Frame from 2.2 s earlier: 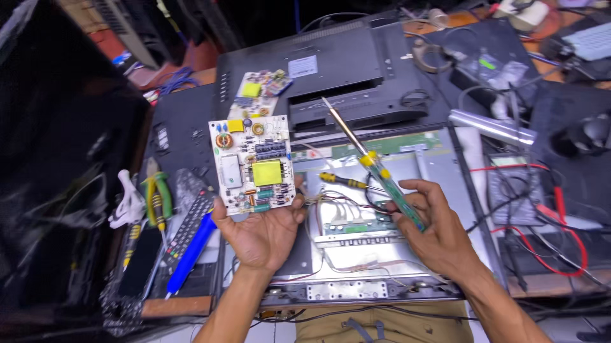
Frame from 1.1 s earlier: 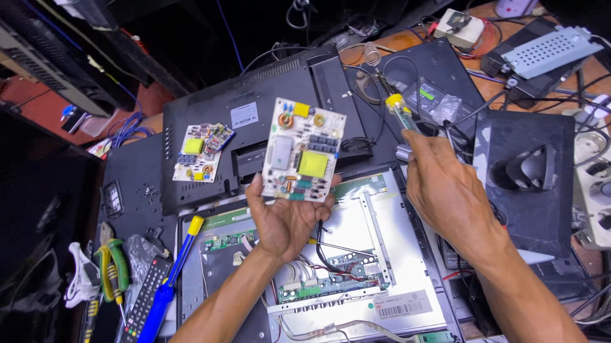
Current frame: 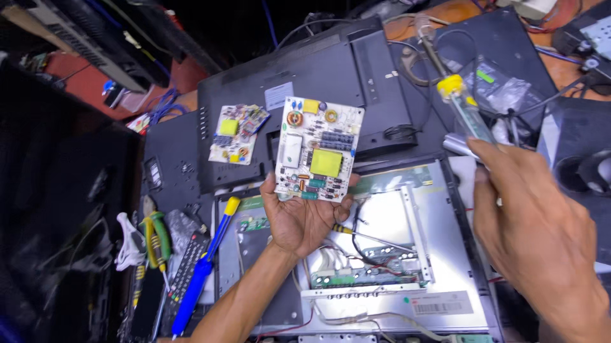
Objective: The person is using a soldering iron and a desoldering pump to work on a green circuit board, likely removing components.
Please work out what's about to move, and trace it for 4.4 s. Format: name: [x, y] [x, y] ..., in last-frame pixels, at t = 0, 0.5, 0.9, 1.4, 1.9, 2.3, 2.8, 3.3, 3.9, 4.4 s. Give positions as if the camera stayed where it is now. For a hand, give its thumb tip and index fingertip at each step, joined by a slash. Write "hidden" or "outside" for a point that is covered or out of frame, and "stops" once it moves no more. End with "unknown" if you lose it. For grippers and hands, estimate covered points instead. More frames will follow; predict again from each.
green and white circuit board with yellow transformer: [319, 150] [221, 291] [190, 329] [179, 324] [168, 340] [164, 336] [185, 325] [189, 325] outside outside
soldering iron with yellow collar: [453, 90] [366, 152] [326, 184] [313, 202] [330, 215] [333, 218] [331, 221] [334, 218] stops
left hand: [271, 175]/[328, 154] [251, 303]/[237, 226] [266, 312]/[193, 283] [266, 312]/[187, 291] [268, 315]/[182, 306] [267, 314]/[172, 312] [272, 320]/[185, 299] [272, 327]/[189, 293] [234, 330]/[186, 291] outside/[203, 312]
right hand: [485, 183]/[476, 138] [404, 243]/[413, 225] [351, 256]/[349, 218] [336, 253]/[340, 226] [352, 266]/[357, 242] [355, 270]/[360, 246] [354, 272]/[357, 248] [356, 270]/[360, 246] stops

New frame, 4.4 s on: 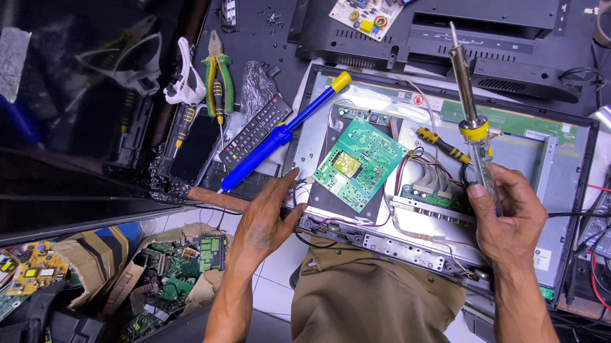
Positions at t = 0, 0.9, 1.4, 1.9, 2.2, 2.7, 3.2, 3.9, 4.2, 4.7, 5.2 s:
green and white circuit board with yellow transformer: [359, 163] [359, 163] [359, 163] [359, 163] [359, 163] [359, 163] [344, 173] [353, 174] stops
soldering iron with yellow collar: [475, 131] [471, 131] [465, 128] [452, 133] [441, 139] [440, 138] [467, 132] [491, 120] [538, 112] [489, 151] [490, 128]
blue and yellow desoldering pump: [282, 134] [282, 134] [282, 134] [283, 133] [285, 134] [277, 136] [294, 170] [299, 178] [352, 212] [390, 252] [416, 263]
left hand: [305, 206]/[298, 170] [300, 205]/[297, 190] [239, 162]/[233, 153] [281, 129]/[287, 117] [297, 134]/[288, 115] [296, 141]/[279, 126] [327, 207]/[303, 165] [338, 215]/[308, 172] [343, 226]/[365, 203] [396, 250]/[391, 238] [447, 304]/[408, 244]
right hand: [476, 188]/[487, 169] [474, 189]/[486, 169] [473, 186]/[484, 166] [466, 190]/[474, 167] [460, 193]/[464, 171] [462, 193]/[465, 175] [483, 193]/[487, 174] [500, 186]/[505, 170] [526, 187]/[536, 177] [505, 219]/[501, 214] [477, 195]/[473, 190]

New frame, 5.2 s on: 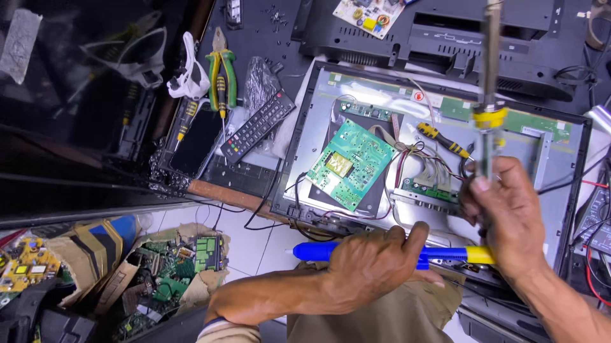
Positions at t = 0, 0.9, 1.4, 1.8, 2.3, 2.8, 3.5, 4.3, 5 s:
soldering iron with yellow collar: [490, 117] [492, 130] [403, 207] [392, 211] [387, 212] [391, 211] [393, 211] [388, 209] [386, 206]
blue and yellow desoldering pump: [415, 253] [344, 221] [237, 156] [251, 142] [259, 136] [265, 141] [264, 146] [256, 144] [249, 143]
left hand: [447, 289]/[409, 231] [333, 233]/[365, 200] [237, 177]/[226, 125] [211, 147]/[249, 112] [250, 164]/[251, 109] [260, 167]/[257, 115] [257, 176]/[254, 121] [248, 172]/[248, 121] [244, 171]/[243, 119]
right hand: [476, 183]/[472, 179] [523, 194]/[524, 160] [451, 249]/[443, 213] [441, 253]/[429, 218] [435, 251]/[420, 220] [437, 249]/[426, 218] [439, 248]/[432, 220] [431, 243]/[425, 215] [430, 240]/[423, 212]

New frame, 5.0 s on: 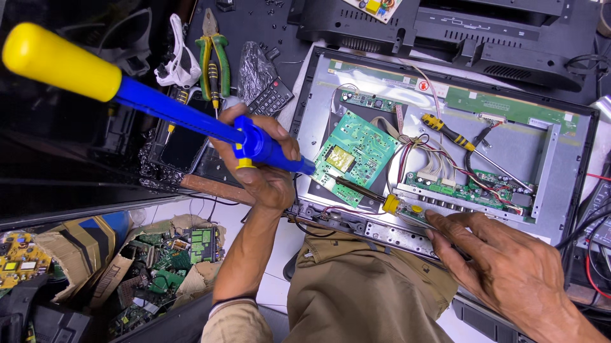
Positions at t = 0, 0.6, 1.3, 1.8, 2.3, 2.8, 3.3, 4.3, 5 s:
blue and yellow desoldering pump: [249, 141] [265, 145] [264, 147] [262, 146] [265, 148] [258, 148] stops
left hand: [245, 173]/[241, 114] [259, 178]/[255, 117] [259, 178]/[256, 120] [258, 179]/[254, 119] [258, 181]/[255, 120] [257, 183]/[252, 122] stops
right hand: [438, 239]/[430, 210] [437, 241]/[429, 213] [436, 248]/[427, 217] [437, 252]/[428, 215] [436, 252]/[425, 214] [435, 251]/[425, 215] [433, 250]/[424, 222] [435, 253]/[426, 226] [437, 253]/[423, 226]

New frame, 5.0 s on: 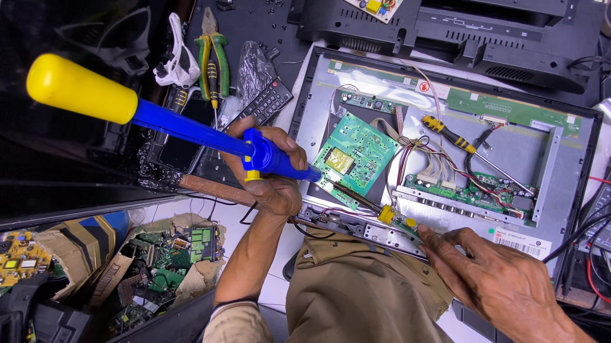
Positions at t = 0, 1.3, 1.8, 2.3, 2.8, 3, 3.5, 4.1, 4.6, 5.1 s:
soldering iron with yellow collar: [387, 214] [434, 200] [589, 148] [471, 140] [484, 142] [547, 125] [496, 130] [509, 140] [509, 150] [501, 151]
blue and yellow desoldering pump: [257, 152] [265, 188] [367, 234] [403, 253] [375, 240] [298, 190] [277, 165] [283, 154] [287, 148] [297, 155]
left hand: [254, 188]/[250, 126] [281, 219]/[256, 157] [375, 227]/[368, 215] [398, 232]/[398, 234] [382, 248]/[367, 229] [305, 204]/[301, 180] [271, 175]/[273, 156] [272, 167]/[278, 151] [298, 155]/[287, 145] [291, 166]/[298, 147]
right hand: [437, 255]/[423, 229] [480, 252]/[479, 213] [575, 211]/[555, 179] [486, 199]/[484, 179] [505, 198]/[503, 179] [551, 195]/[538, 166] [506, 189]/[510, 165] [514, 199]/[521, 175] [514, 209]/[519, 182] [507, 209]/[513, 180]

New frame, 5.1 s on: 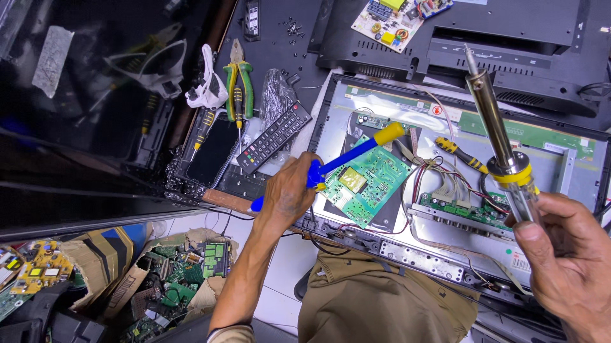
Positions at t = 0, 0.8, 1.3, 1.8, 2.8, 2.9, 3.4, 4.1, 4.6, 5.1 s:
soldering iron with yellow collar: [512, 172] [528, 166] [538, 165] [550, 164] [447, 193] [442, 183] [509, 171] [394, 236] stops
blue and yellow desoldering pump: [314, 173] [353, 104] [351, 108] [329, 145] [430, 278] [429, 275] [309, 213] [283, 167] [282, 170] [283, 172]
left hand: [308, 183]/[315, 166] [338, 109]/[347, 102] [347, 110]/[347, 104] [333, 145]/[330, 133] [435, 261]/[440, 260] [432, 254]/[437, 261] [339, 233]/[315, 194] [280, 194]/[283, 138] [280, 200]/[283, 141] [281, 202]/[285, 142]
right hand: [520, 228]/[526, 200] [540, 226]/[543, 202] [546, 226]/[555, 199] [556, 225]/[562, 198] [465, 246]/[459, 225] [463, 234]/[457, 214] [534, 231]/[532, 201] [437, 289]/[421, 244] stops

